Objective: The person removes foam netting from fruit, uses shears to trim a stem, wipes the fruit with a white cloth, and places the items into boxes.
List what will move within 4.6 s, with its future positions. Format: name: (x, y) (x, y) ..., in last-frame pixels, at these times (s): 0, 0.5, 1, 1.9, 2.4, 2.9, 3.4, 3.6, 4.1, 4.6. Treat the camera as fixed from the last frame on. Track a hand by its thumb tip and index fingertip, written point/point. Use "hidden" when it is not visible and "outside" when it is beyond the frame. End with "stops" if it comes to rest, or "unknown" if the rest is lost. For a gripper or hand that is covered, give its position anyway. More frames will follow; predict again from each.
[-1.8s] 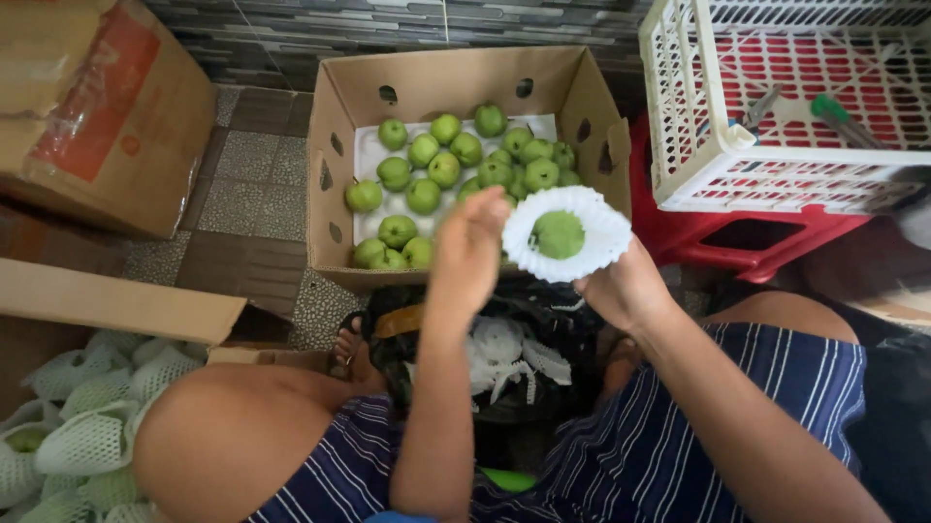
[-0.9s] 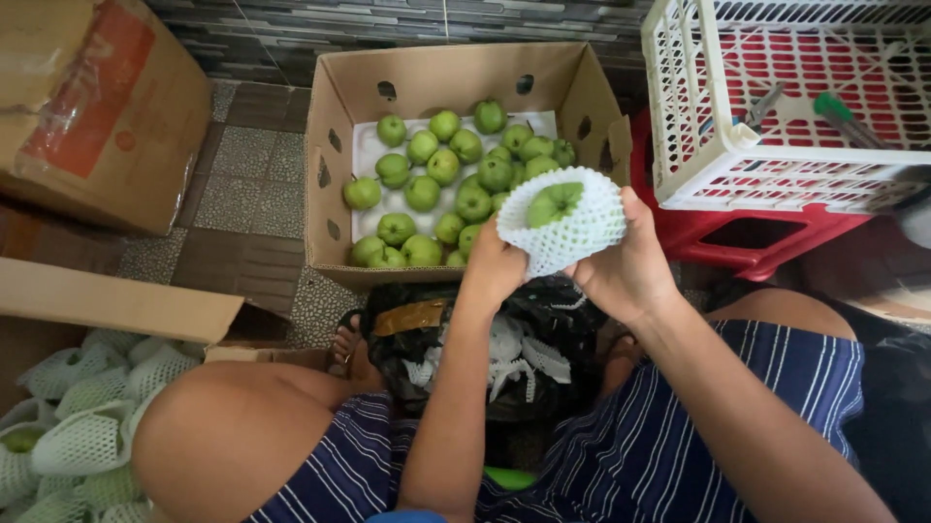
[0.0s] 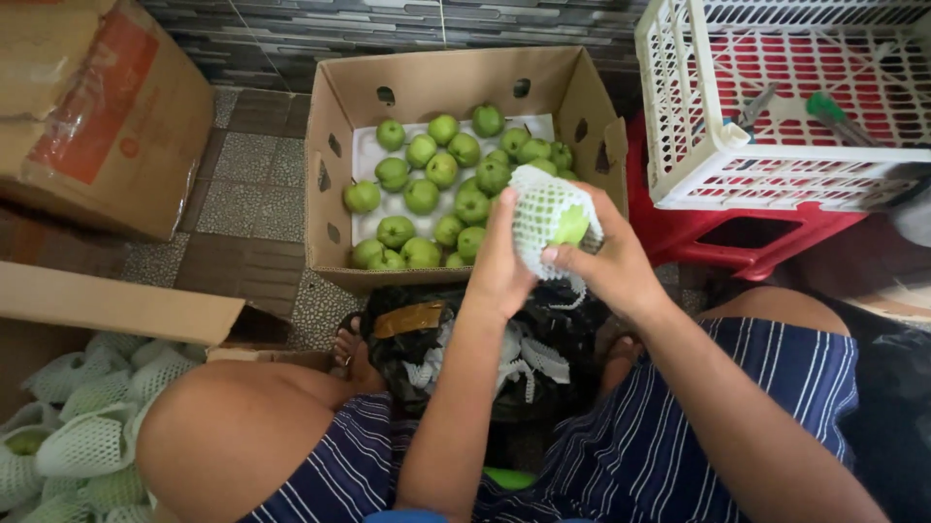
green guava: (554, 224) (558, 227) (564, 215) (554, 243) (574, 225) (578, 212) (547, 234) (554, 213) (589, 192) (600, 185)
white foam net sleeve: (547, 219) (554, 209) (562, 207) (537, 238) (548, 225) (543, 212) (527, 197) (539, 188) (580, 169) (602, 166)
left hand: (508, 187)/(521, 181) (562, 223)/(567, 214) (566, 233)/(570, 217) (461, 197)/(487, 197) (495, 237)/(499, 200) (461, 194)/(479, 183) (534, 209)/(537, 195) (577, 235)/(581, 224) (552, 218)/(553, 184) (566, 226)/(573, 211)
right hand: (539, 253)/(562, 185) (542, 261)/(563, 178) (556, 252)/(572, 187) (560, 289)/(547, 202) (604, 247)/(552, 217) (621, 218)/(551, 209) (550, 267)/(555, 203) (554, 253)/(561, 195) (586, 211)/(597, 167) (603, 207)/(627, 163)

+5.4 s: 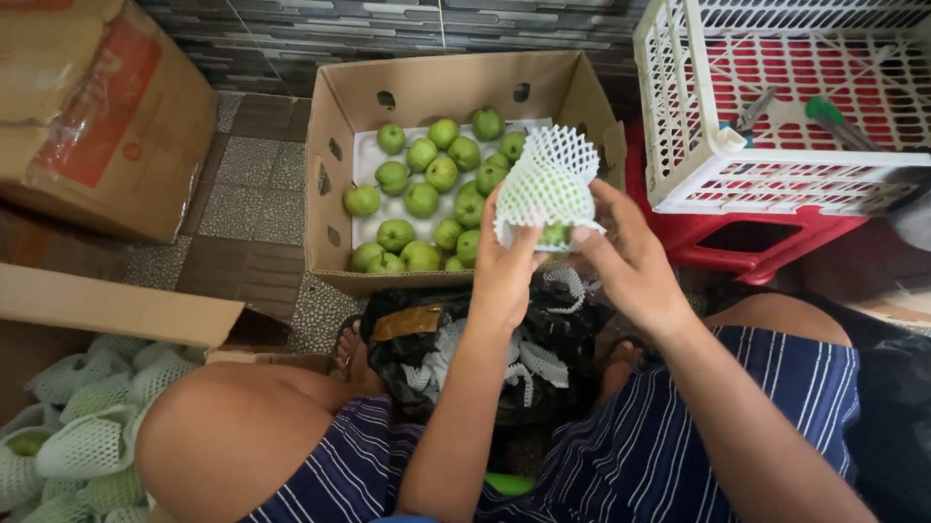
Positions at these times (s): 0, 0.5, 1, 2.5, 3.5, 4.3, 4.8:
green guava: (544, 208) (536, 208) (539, 233) (574, 238) (565, 234) (548, 230) (557, 234)
white foam net sleeve: (548, 189) (542, 197) (557, 221) (596, 232) (582, 227) (569, 221) (577, 231)
left hand: (537, 220)/(510, 181) (541, 226)/(511, 189) (532, 226)/(518, 190) (529, 230)/(555, 194) (546, 218)/(548, 195) (491, 205)/(533, 185) (508, 212)/(540, 208)
right hand: (578, 229)/(591, 186) (552, 264)/(563, 248) (609, 215)/(615, 217) (603, 233)/(607, 213) (603, 223)/(605, 223) (646, 217)/(636, 198) (626, 226)/(626, 204)

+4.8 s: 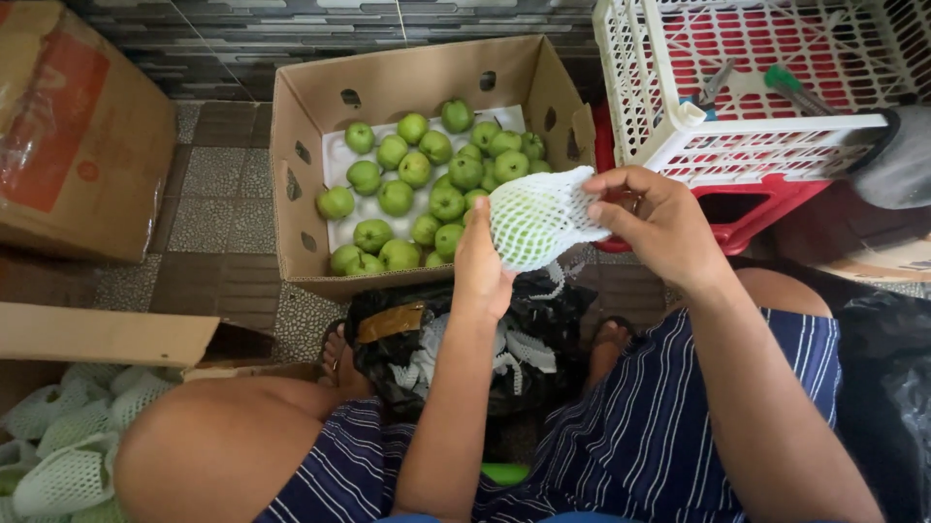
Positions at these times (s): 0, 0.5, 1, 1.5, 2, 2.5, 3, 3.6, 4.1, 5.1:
green guava: (527, 221) (521, 225) (519, 206) (504, 189) (440, 197) (479, 221) (484, 219) (479, 218) (494, 224) (495, 222)
white foam net sleeve: (544, 216) (546, 213) (536, 200) (523, 180) (462, 188) (505, 215) (509, 214) (498, 216) (514, 223) (520, 220)
blue and black scissors: (707, 96) (707, 96) (712, 93) (715, 92) (676, 254) (572, 343) (564, 313) (557, 309) (564, 313) (571, 316)
left hand: (476, 202)/(507, 196) (481, 193)/(524, 202) (482, 193)/(499, 186) (499, 179)/(496, 167) (453, 195)/(417, 182) (520, 232)/(457, 191) (524, 233)/(462, 186) (515, 228)/(459, 187) (532, 236)/(479, 191) (530, 230)/(477, 189)
right hand: (591, 207)/(589, 185) (639, 156)/(631, 152) (683, 105)/(699, 119) (710, 99)/(727, 100) (707, 265)/(637, 248) (594, 418)/(553, 323) (579, 367)/(542, 314) (559, 333)/(550, 316) (567, 332)/(548, 318) (575, 340)/(544, 318)

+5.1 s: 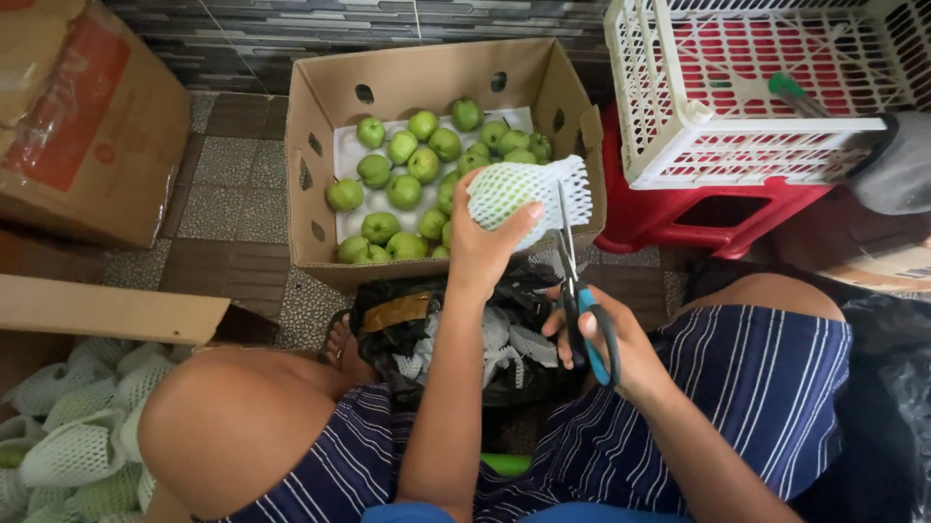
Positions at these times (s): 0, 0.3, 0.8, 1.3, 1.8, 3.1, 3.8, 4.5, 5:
green guava: (505, 200) (514, 200) (495, 195) (459, 192) (507, 205) (485, 189) (512, 196) (508, 202) (518, 217)
white foam net sleeve: (528, 199) (536, 197) (519, 192) (481, 182) (530, 201) (510, 181) (534, 190) (527, 202) (540, 219)
blue and black scissors: (575, 288) (576, 286) (580, 298) (571, 327) (587, 289) (562, 310) (572, 291) (568, 291) (577, 274)
left hand: (538, 207)/(488, 171) (549, 206)/(500, 170) (531, 199)/(476, 168) (494, 189)/(429, 168) (544, 230)/(486, 168) (522, 210)/(458, 154) (549, 220)/(492, 161) (523, 201)/(490, 174) (529, 212)/(508, 184)
right hand: (578, 312)/(547, 297) (569, 313)/(559, 299) (591, 321)/(551, 309) (595, 354)/(552, 344) (616, 329)/(550, 290) (570, 343)/(532, 309) (559, 311)/(550, 299) (565, 311)/(537, 294) (563, 285)/(548, 286)

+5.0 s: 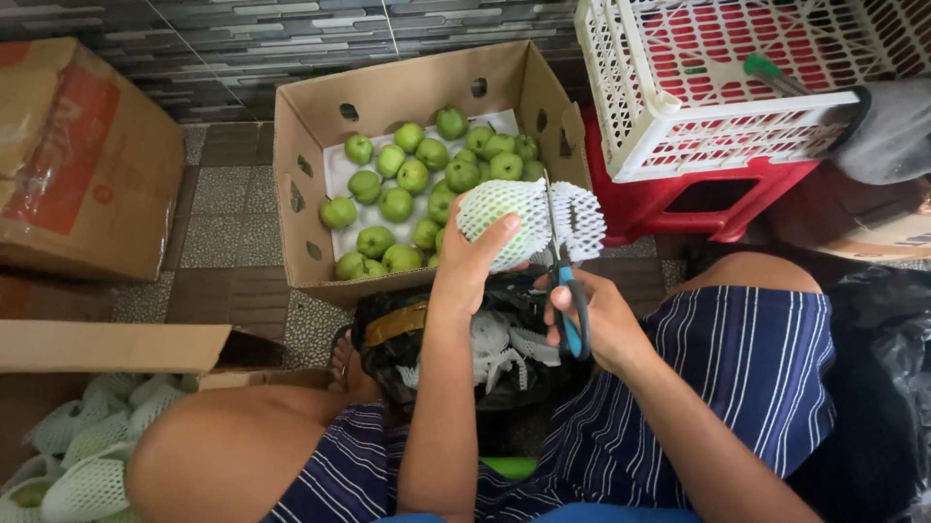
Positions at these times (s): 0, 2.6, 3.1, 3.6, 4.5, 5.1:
green guava: (498, 222) (32, 432) (32, 462) hidden hidden hidden
white foam net sleeve: (519, 222) (32, 432) (32, 462) hidden hidden hidden
blue and black scissors: (563, 273) hidden hidden hidden (678, 102) (690, 136)
green guava: hidden hidden hidden hidden (429, 221) (569, 120)
left hand: (508, 216)/(488, 190) (36, 408)/(14, 441) (30, 403)/outside (266, 144)/(275, 147) (448, 219)/(426, 205) (549, 97)/(565, 113)

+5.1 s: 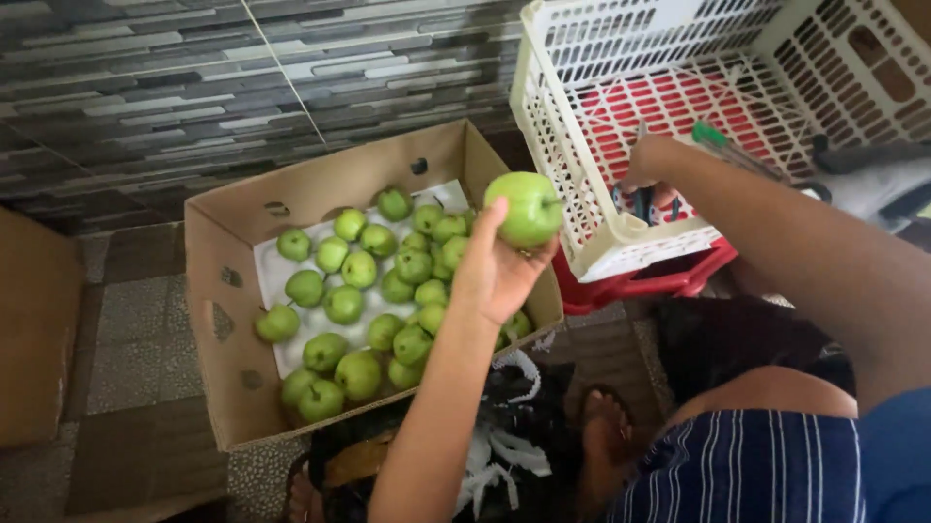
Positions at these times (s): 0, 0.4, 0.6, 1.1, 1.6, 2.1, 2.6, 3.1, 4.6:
blue and black scissors: (640, 189) (694, 94) (740, 233) (626, 360) (612, 346) (663, 113) (615, 180) (651, 172) (651, 172)
green guava: (522, 209) (516, 222) (503, 236) (530, 309) (531, 307) (479, 303) (450, 292) (664, 364) outside
left hand: (498, 192)/(516, 198) (500, 197)/(515, 196) (490, 211)/(497, 207) (526, 291)/(521, 263) (526, 290)/(527, 259) (440, 288)/(490, 273) (415, 278)/(468, 271) (640, 375)/(665, 305) outside/(858, 508)
right hand: (625, 204)/(641, 188) (674, 118)/(692, 109) (669, 259)/(703, 193) (599, 455)/(639, 319) (589, 403)/(621, 320) (656, 111)/(662, 112) (618, 160)/(623, 157) outside outside

